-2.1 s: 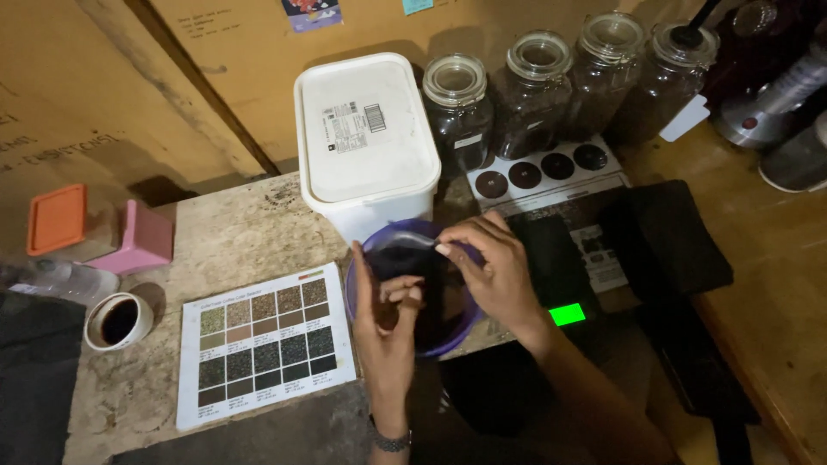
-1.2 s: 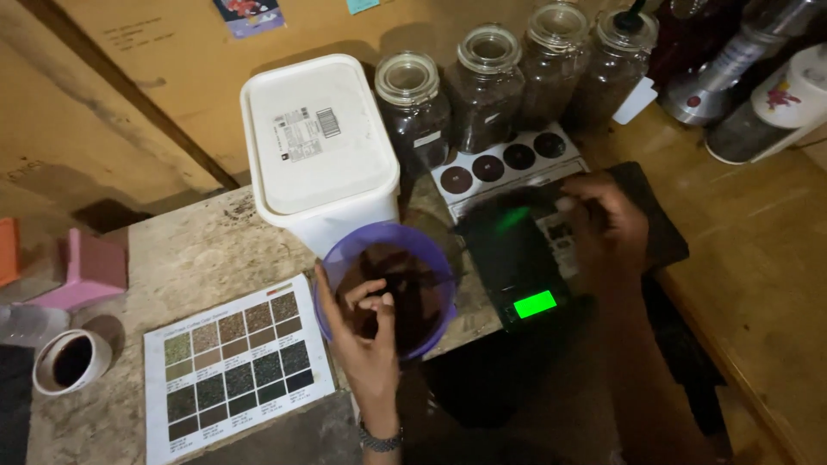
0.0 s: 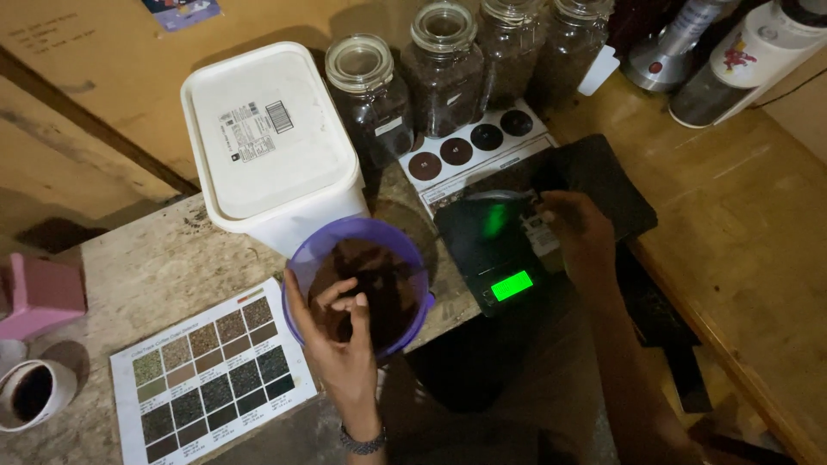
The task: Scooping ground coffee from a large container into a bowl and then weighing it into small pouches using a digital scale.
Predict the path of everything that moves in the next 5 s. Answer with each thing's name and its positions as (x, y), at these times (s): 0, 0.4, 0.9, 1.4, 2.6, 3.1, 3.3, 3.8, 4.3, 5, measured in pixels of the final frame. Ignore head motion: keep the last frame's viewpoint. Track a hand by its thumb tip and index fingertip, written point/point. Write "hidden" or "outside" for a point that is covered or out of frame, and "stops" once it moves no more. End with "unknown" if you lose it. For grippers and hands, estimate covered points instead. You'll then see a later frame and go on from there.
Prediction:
black coffee pouch: (488, 223) (487, 223) (488, 223) (488, 224) (486, 227) (465, 228) (404, 262) (309, 279) (256, 305) (283, 301)
small dark spoon: (401, 270) (401, 270) (401, 270) (401, 270) hidden hidden hidden hidden (398, 276) (363, 294)
left hand: (355, 296)/(284, 272) (356, 297)/(287, 271) (359, 296)/(292, 271) (362, 295)/(297, 269) (364, 294)/(324, 264) (382, 279)/(440, 275) (352, 282)/(411, 329) (296, 308)/(321, 247) (240, 327)/(262, 282) (286, 315)/(286, 268)
right hand: (547, 214)/(546, 198) (542, 217)/(540, 202) (543, 216)/(541, 198) (544, 220)/(542, 207) (528, 210)/(530, 202) (509, 206)/(514, 202) (464, 248)/(460, 255) (408, 267)/(414, 237) (402, 285)/(398, 278) (362, 308)/(366, 293)

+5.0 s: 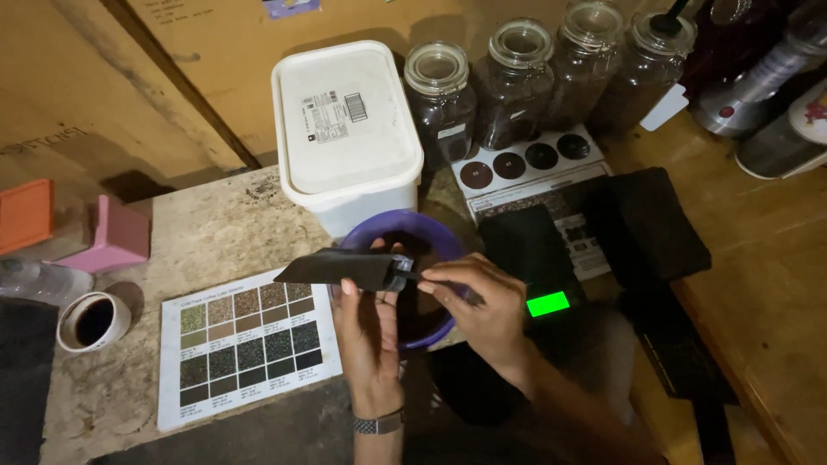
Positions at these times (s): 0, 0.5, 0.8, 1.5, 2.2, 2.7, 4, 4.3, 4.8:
black coffee pouch: (346, 270) (306, 279) (295, 280) (331, 274) (345, 272) (403, 256) (541, 226) (540, 234) (544, 233)
small dark spoon: (420, 276) (443, 256) (452, 262) (429, 263) (445, 273) (455, 276) stops
left hand: (350, 281)/(350, 242) (318, 289)/(308, 265) (307, 289)/(312, 258) (341, 284)/(332, 254) (335, 276)/(359, 242) (347, 279)/(422, 265) (408, 276)/(352, 239) (410, 275)/(348, 239) (420, 276)/(366, 240)
right hand: (419, 288)/(427, 273) (471, 253)/(471, 248) (466, 270)/(467, 255) (452, 260)/(451, 253) (456, 281)/(464, 254) (451, 243)/(448, 241) (602, 199)/(597, 195) (596, 211)/(593, 205) (623, 222)/(623, 203)

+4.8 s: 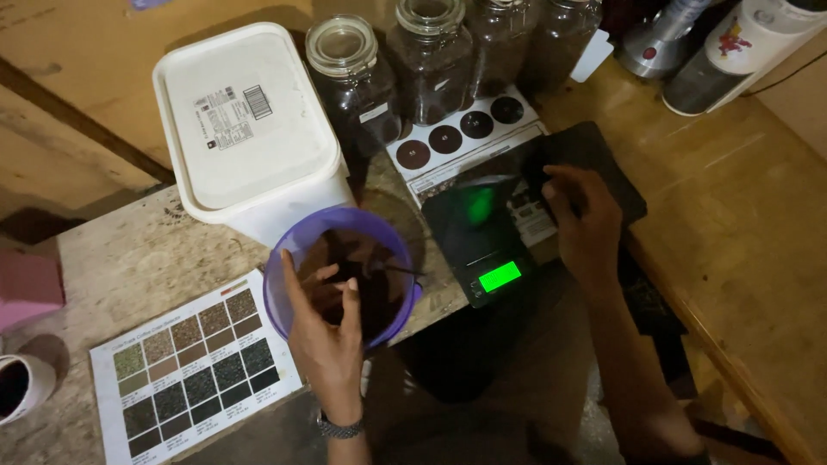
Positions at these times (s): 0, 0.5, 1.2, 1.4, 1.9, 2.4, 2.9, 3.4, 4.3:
black coffee pouch: (476, 212) (476, 212) (476, 210) (474, 207) (484, 219) (535, 224) (669, 195) (743, 115) (641, 66)
left hand: (347, 282)/(281, 254) (351, 280)/(288, 250) (353, 281)/(291, 249) (357, 283)/(294, 250) (378, 277)/(339, 241) (520, 224)/(514, 196) (700, 159)/(684, 164) (764, 99)/(744, 111) (633, 63)/(625, 56)
right hand: (550, 188)/(548, 168) (532, 186)/(531, 165) (497, 204)/(508, 157) (497, 198)/(498, 173) (505, 210)/(515, 188) (557, 217)/(573, 156) (698, 199)/(750, 136) (677, 171)/(786, 112) (617, 97)/(679, 47)

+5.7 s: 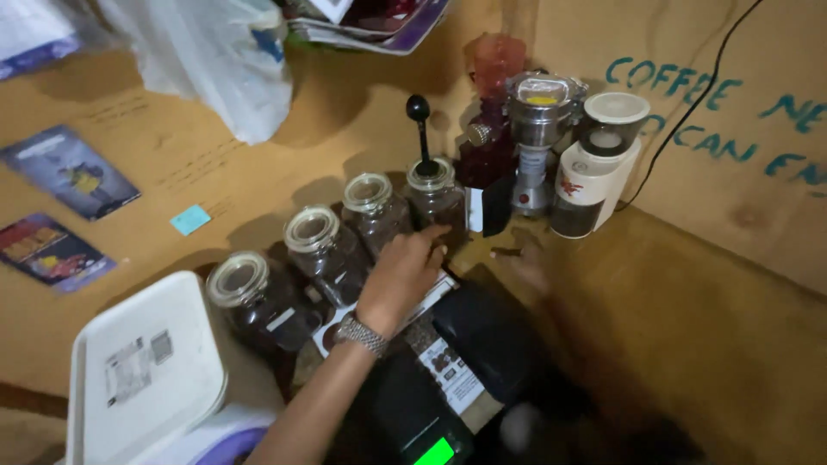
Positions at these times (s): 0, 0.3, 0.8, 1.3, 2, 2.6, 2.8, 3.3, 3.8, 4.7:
black coffee pouch: (487, 338) (487, 338) (467, 338) (352, 434) outside outside outside outside outside outside
left hand: (441, 245)/(447, 237) (385, 302)/(396, 279) (282, 434)/(289, 378) (358, 457)/(343, 459) outside outside outside outside outside outside
right hand: (509, 231)/(523, 220) (478, 324)/(504, 278) (471, 386)/(509, 320) outside/(411, 397) (352, 462)/(338, 445) outside/(330, 459) outside outside outside outside

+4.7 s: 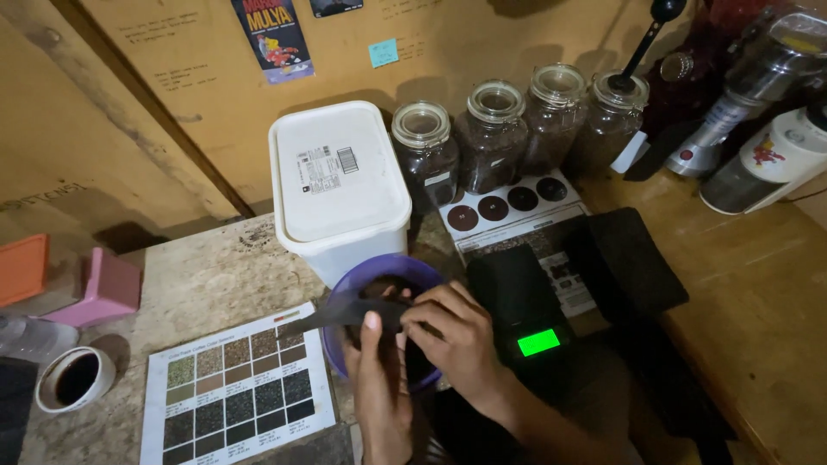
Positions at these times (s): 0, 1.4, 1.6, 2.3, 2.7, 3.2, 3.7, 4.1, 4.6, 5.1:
black coffee pouch: (349, 315) (376, 309) (374, 316) (367, 309) (357, 314) (354, 350) (352, 332) (306, 308) (301, 303) (284, 308)
small dark spoon: (449, 318) (449, 318) (449, 318) (449, 318) hidden hidden hidden hidden (427, 318) (422, 300)
left hand: (376, 314)/(353, 289) (313, 342)/(314, 331) (321, 354)/(302, 352) (316, 357)/(313, 337) (295, 345)/(310, 354) (284, 347)/(294, 368) (234, 347)/(254, 315) (356, 327)/(327, 290) (370, 318)/(283, 297) (349, 321)/(294, 306)
right hand: (402, 310)/(405, 317) (423, 281)/(427, 282) (420, 284)/(416, 292) (418, 287)/(418, 295) (412, 298)/(429, 308) (423, 346)/(433, 364) (424, 338)/(429, 356) (365, 362)/(356, 329) (446, 334)/(440, 322) (430, 304)/(428, 300)

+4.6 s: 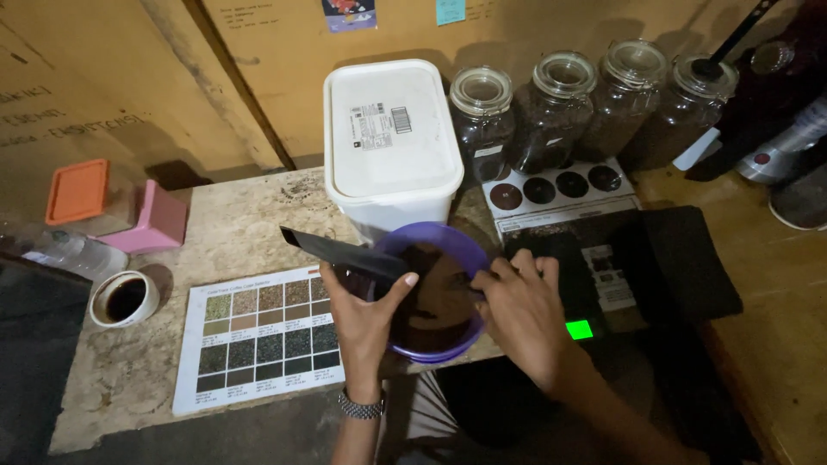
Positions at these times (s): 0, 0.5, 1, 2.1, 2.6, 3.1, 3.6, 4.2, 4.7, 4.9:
black coffee pouch: (346, 254) (327, 258) (321, 260) (364, 265) (358, 264) (322, 270) (322, 269) (351, 261) (378, 265) (373, 268)
small dark spoon: (465, 288) (464, 269) (440, 271) (442, 275) (445, 263) (435, 274) (438, 277) (475, 269) (464, 267) (450, 269)
left hand: (413, 278)/(328, 246) (389, 280)/(335, 258) (375, 274)/(327, 256) (395, 276)/(385, 253) (391, 269)/(379, 249) (362, 272)/(341, 261) (359, 270)/(335, 257) (382, 269)/(374, 251) (414, 275)/(405, 255) (407, 277)/(391, 253)
right hand: (483, 306)/(478, 293) (472, 273)/(470, 269) (454, 276)/(448, 278) (460, 279)/(457, 274) (463, 266)/(473, 267) (456, 278)/(452, 277) (450, 282)/(456, 282) (501, 272)/(515, 273) (447, 269)/(465, 270) (444, 272)/(467, 277)

